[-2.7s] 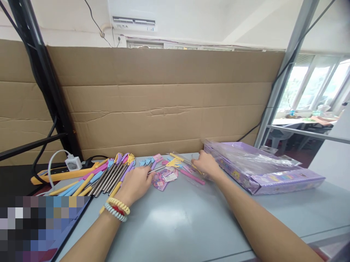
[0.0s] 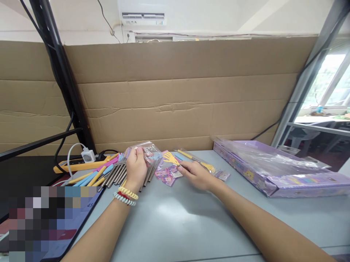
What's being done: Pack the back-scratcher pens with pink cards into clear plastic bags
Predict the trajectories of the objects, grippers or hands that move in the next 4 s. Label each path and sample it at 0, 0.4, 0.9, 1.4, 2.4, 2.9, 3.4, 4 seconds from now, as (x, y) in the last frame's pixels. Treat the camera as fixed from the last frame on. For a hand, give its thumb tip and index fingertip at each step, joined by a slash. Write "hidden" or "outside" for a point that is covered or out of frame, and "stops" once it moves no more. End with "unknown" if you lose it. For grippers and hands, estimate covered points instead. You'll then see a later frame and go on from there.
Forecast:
yellow-claw metal back-scratcher pen: (180, 167) (179, 171) (179, 170) (180, 172) (166, 158) (166, 157) (165, 158) (156, 158)
clear plastic bag: (145, 154) (143, 153) (148, 154) (161, 159) (153, 150) (139, 138) (147, 146) (138, 146)
left hand: (140, 147)/(145, 150) (137, 148)/(139, 150) (150, 150)/(147, 152) (169, 159)/(163, 155) (172, 160)/(170, 155) (174, 164)/(172, 157) (169, 157)/(170, 153) (154, 149)/(154, 153)
right hand: (179, 168)/(183, 176) (178, 173)/(183, 180) (178, 172)/(182, 179) (177, 172)/(182, 179) (177, 171)/(183, 178) (177, 170)/(182, 177) (177, 172)/(184, 178) (175, 175)/(175, 174)

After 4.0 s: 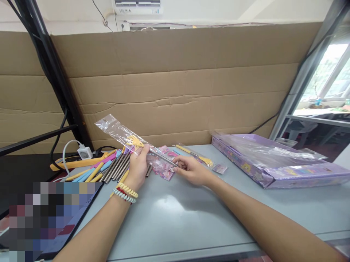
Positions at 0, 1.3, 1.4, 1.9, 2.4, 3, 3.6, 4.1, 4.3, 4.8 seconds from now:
clear plastic bag: (134, 142) (157, 151) (157, 152) (155, 148) (155, 150) stops
left hand: (151, 144)/(152, 148) (169, 156)/(167, 164) (169, 156)/(167, 164) (168, 154)/(170, 153) (170, 155)/(171, 154) (172, 158)/(170, 161) (171, 158)/(171, 157) (171, 158)/(170, 158) stops
right hand: (173, 169)/(172, 169) (172, 178)/(178, 174) (172, 179)/(178, 173) (172, 179)/(178, 176) (171, 181)/(178, 178) (171, 186)/(179, 181) (171, 185)/(181, 181) (171, 185)/(182, 180) (171, 185)/(181, 180) (173, 182)/(180, 181)

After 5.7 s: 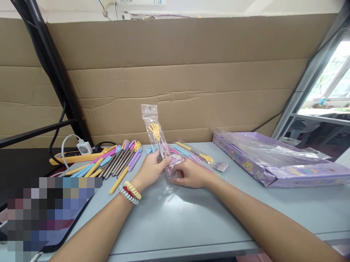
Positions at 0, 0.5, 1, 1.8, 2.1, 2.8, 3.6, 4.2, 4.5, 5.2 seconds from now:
right hand: (173, 182)/(177, 180) (173, 183)/(178, 181) (174, 183)/(178, 181) (173, 183)/(179, 181) (170, 186)/(180, 180) (171, 184)/(176, 177) (169, 179)/(180, 174) (176, 160)/(178, 156) (179, 160)/(183, 155) (178, 161)/(184, 162)

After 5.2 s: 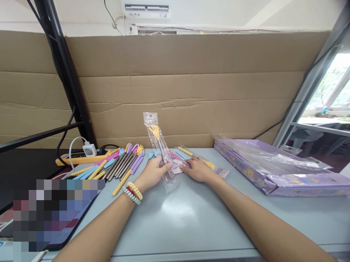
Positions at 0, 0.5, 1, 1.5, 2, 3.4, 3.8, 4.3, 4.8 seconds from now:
yellow-claw metal back-scratcher pen: (162, 154) (163, 154) (164, 154) (165, 154) (165, 154) (168, 156) (170, 160) (171, 161) (172, 162)
clear plastic bag: (162, 151) (162, 152) (164, 152) (164, 153) (164, 153) (167, 155) (169, 156) stops
left hand: (175, 163)/(174, 162) (176, 164)/(176, 161) (176, 165)/(177, 160) (176, 165)/(176, 162) (176, 166)/(176, 163) (177, 169)/(175, 167) (178, 172)/(175, 172) (178, 173)/(176, 173) (179, 175)/(176, 176)
right hand: (180, 166)/(185, 167) (184, 163)/(185, 163) (188, 161)/(186, 160) (186, 163)/(184, 161) (193, 159)/(189, 157) (195, 167)/(194, 168) (193, 167)/(194, 169) stops

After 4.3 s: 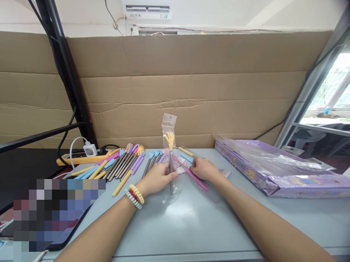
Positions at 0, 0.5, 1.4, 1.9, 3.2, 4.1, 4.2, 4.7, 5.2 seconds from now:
yellow-claw metal back-scratcher pen: (171, 162) (173, 162) (175, 163) (175, 163) (165, 157) (169, 159) stops
clear plastic bag: (171, 157) (172, 157) (175, 157) (174, 157) (164, 152) (170, 152) stops
left hand: (178, 173)/(176, 174) (180, 175)/(177, 176) (181, 177)/(179, 179) (181, 177)/(178, 179) (174, 166)/(173, 166) (176, 172)/(173, 173) stops
right hand: (193, 168)/(194, 169) (192, 168)/(194, 171) (192, 169)/(194, 171) (192, 168)/(194, 171) (193, 163)/(192, 162) (195, 161)/(199, 159) (195, 162)/(198, 158) (186, 163)/(185, 155) (189, 165)/(186, 166)

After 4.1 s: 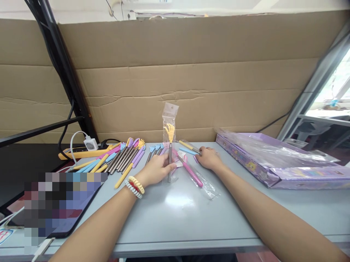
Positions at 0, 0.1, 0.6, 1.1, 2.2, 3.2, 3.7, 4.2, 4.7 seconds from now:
clear plastic bag: (170, 146) (170, 146) (170, 145) (171, 145) (175, 147) stops
blue pen handle: (189, 151) (189, 152) (187, 152) (186, 152) (189, 156) (188, 156) (189, 156) (188, 152) (189, 143)
right hand: (196, 155)/(200, 152) (195, 155)/(198, 152) (187, 157)/(186, 148) (190, 158)/(187, 159) (189, 158)/(187, 155) (189, 159)/(186, 154) (189, 158)/(186, 154) (192, 155)/(186, 149) (192, 151)/(185, 148)

